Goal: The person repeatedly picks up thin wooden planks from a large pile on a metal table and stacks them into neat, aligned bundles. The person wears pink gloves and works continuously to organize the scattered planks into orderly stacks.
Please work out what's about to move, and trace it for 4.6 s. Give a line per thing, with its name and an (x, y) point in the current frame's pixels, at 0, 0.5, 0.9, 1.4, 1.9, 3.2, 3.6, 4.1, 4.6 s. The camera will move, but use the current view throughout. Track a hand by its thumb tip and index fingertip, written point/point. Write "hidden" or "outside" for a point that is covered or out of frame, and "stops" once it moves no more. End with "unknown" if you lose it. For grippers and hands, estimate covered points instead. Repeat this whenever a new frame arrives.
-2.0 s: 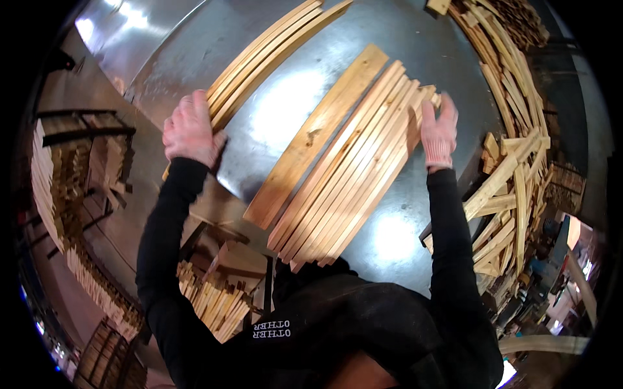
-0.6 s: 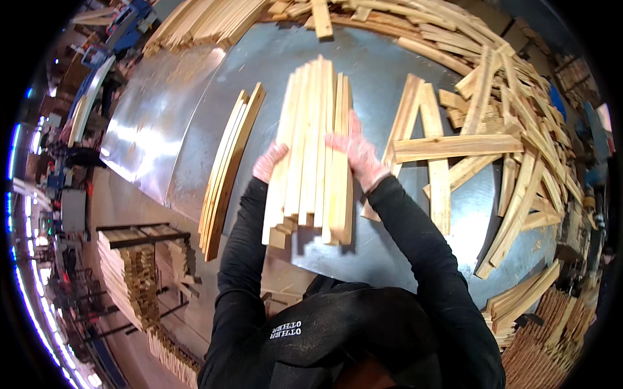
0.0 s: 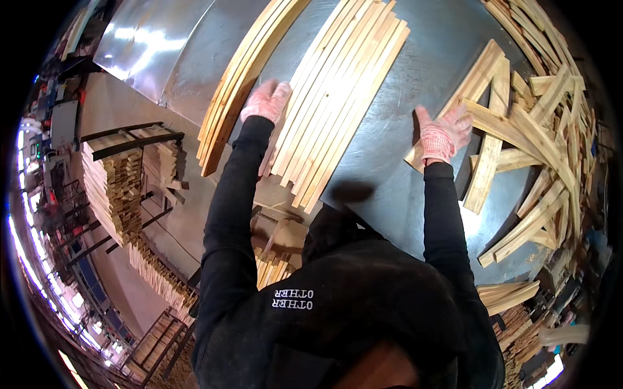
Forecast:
bunch of pale wooden planks: (459, 102) (429, 156) (428, 155) (439, 154) (436, 150) (441, 147) (422, 145) (413, 143) (416, 146)
curved wooden plank: (501, 131) (501, 131) (485, 112) (436, 155) (429, 140) hidden hidden hidden hidden
pale wooden plank: (490, 138) (490, 138) (490, 138) (490, 138) (490, 136) (482, 153) hidden hidden hidden
reddish curved plank: hidden hidden hidden hidden hidden (506, 152) (503, 154) (498, 126) hidden
left hand: (290, 87)/(273, 80) (431, 156)/(427, 150) (420, 166)/(414, 156) (446, 140)/(435, 131) (438, 152)/(424, 131) (429, 158)/(423, 145) (398, 144)/(372, 135) (399, 165)/(375, 134) (389, 157)/(374, 135)
right hand: (421, 111)/(462, 106) (476, 165)/(505, 139) (521, 145)/(523, 123) (455, 125)/(453, 114) (468, 119)/(489, 110) (471, 184)/(472, 178) (399, 169)/(407, 162) (479, 174)/(497, 164) (392, 179)/(402, 163)

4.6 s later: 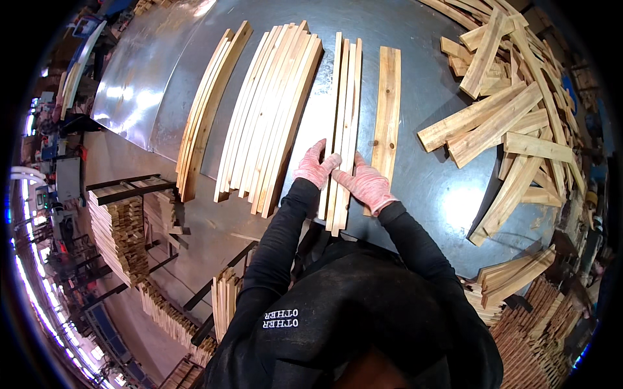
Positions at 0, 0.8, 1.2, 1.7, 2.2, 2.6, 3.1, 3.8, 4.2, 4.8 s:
bunch of pale wooden planks: (342, 131) (351, 123) (336, 140) (309, 119) hidden hidden hidden hidden hidden hidden
knotted wooden plank: (386, 126) (386, 126) (386, 126) (386, 126) (386, 126) (433, 132) (518, 55) (306, 175) (216, 124) hidden
tan wooden plank: hidden (366, 124) (360, 128) (357, 133) (388, 136) (414, 154) (300, 130) (297, 177) (199, 127) hidden
left hand: (336, 155)/(322, 141) (362, 148)/(333, 137) (314, 148)/(333, 151) (301, 180)/(277, 153) (297, 176)/(275, 148) (376, 178)/(388, 148) (306, 137)/(298, 104) (325, 194)/(313, 175) (214, 127)/(202, 126) (203, 125)/(183, 103)
right hand: (337, 172)/(351, 158) (354, 175)/(363, 164) (341, 162)/(346, 136) (344, 148)/(373, 122) (384, 158)/(416, 133) (426, 179)/(415, 157) (498, 150)/(514, 122) (321, 137)/(291, 134) (378, 73)/(393, 52) (330, 136)/(336, 118)

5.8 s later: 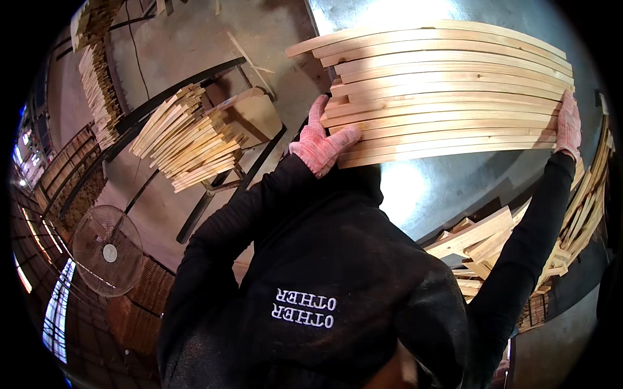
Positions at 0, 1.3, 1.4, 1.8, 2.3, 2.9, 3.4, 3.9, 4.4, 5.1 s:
large bundle of curved planks: (448, 95) (471, 80) (482, 80) stops
yellowish wooden plank: hidden hidden hidden hidden hidden (474, 199) (515, 171) hidden hidden hidden
pair of wooden planks: hidden hidden hidden hidden hidden hidden hidden hidden (522, 176) (492, 131)
left hand: (350, 131)/(326, 102) outside outside (443, 41)/(474, 10) (449, 188)/(454, 162) (463, 199)/(457, 181) (511, 180)/(521, 173) unknown
right hand: (567, 91)/(569, 94) (517, 78)/(539, 88) (521, 147)/(549, 164) (485, 227)/(505, 249) (484, 267)/(481, 248) (476, 202)/(488, 215) (514, 253)/(532, 243) (511, 219)/(526, 232) (473, 226)/(494, 235) (443, 206)/(472, 217)

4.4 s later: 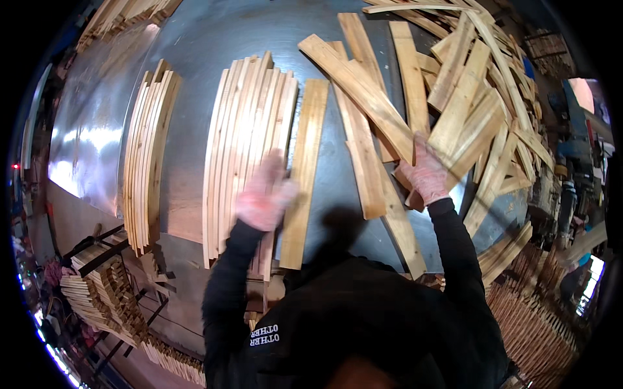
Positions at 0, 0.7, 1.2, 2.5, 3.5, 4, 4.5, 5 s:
pair of wooden planks: (362, 97) (307, 139) (323, 159) outside outside hidden hidden hidden
knotted yellow plank: hidden hidden hidden hidden (362, 115) (347, 113) (337, 115) outside
pinkish curved plank: hidden hidden hidden hidden (387, 69) (433, 94) (365, 83) outside
bunch of mixed wooden planks: hidden hidden hidden (386, 139) (400, 161) (390, 158) (390, 158) (381, 133)
left hand: (293, 184)/(274, 152) (317, 196)/(295, 188) (329, 199)/(321, 187) outside/(267, 6) (389, 168)/(377, 161) (366, 114)/(315, 102) (339, 115)/(331, 108) (361, 142)/(321, 120)
right hand: (403, 163)/(420, 135) (362, 200)/(386, 167) (345, 202)/(368, 168) (382, 231)/(383, 196) (413, 81)/(416, 49) (432, 127)/(459, 108) (376, 150)/(387, 120) outside

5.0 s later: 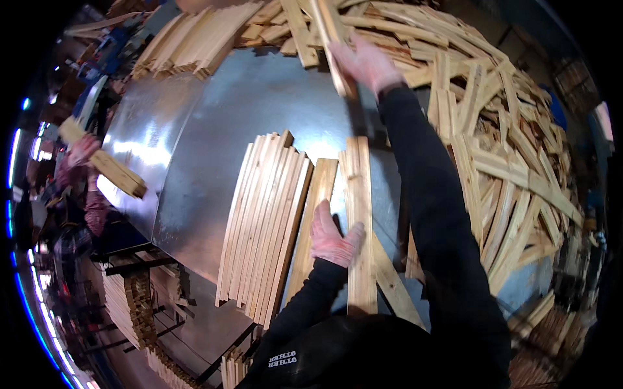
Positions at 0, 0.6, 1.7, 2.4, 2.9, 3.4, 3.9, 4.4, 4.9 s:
bunch of mixed wooden planks: (359, 224) (348, 231) (341, 240) (355, 232) (357, 231) (326, 242) (348, 247) (334, 252) (342, 253)
broad curved plank: hidden hidden (463, 200) (448, 179) (552, 124) (464, 180) (368, 227) hidden hidden
left hand: (357, 225)/(321, 203) (360, 265)/(332, 229) (347, 258)/(334, 242) (362, 248)/(337, 230) (366, 258)/(330, 225) (333, 266)/(306, 232) (359, 291)/(324, 260) (341, 283)/(310, 253) (316, 275)/(306, 255)
right hand: (332, 48)/(351, 33) (397, 108)/(399, 94) (496, 85)/(513, 60) (402, 193)/(413, 170) (541, 178)/(545, 166) unknown

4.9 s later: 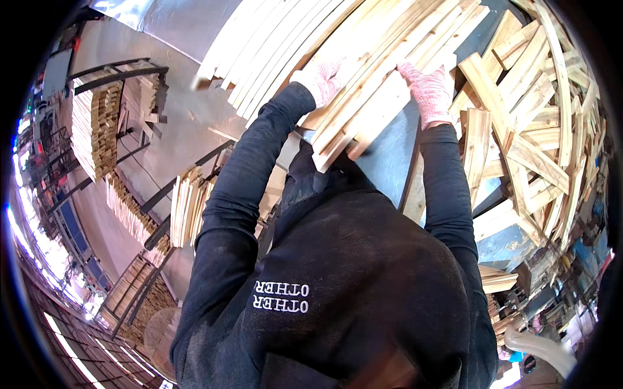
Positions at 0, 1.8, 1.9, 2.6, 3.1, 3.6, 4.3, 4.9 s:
large bundle of curved planks: (273, 44) (273, 44) (273, 44) (314, 23) outside outside stops
bunch of mixed wooden planks: (389, 73) (389, 53) (390, 45) (353, 41) outside outside hidden hidden
dark-streaked wooden plank: hidden (429, 37) (429, 37) (429, 37) (429, 37) (392, 44) outside outside
pale curved plank: hidden outside outside outside outside outside outside (336, 19)
left hand: (343, 84)/(340, 58) (387, 99)/(344, 45) (384, 89)/(343, 34) (232, 12)/(221, 20) outside/(159, 3) (345, 124)/(354, 69) (172, 22)/outside (327, 51)/(335, 31)
right hand: (396, 69)/(408, 63) (408, 60)/(413, 53) (421, 60)/(417, 57) (316, 44)/(367, 39) (198, 2)/outside (379, 41)/(433, 61) outside outside

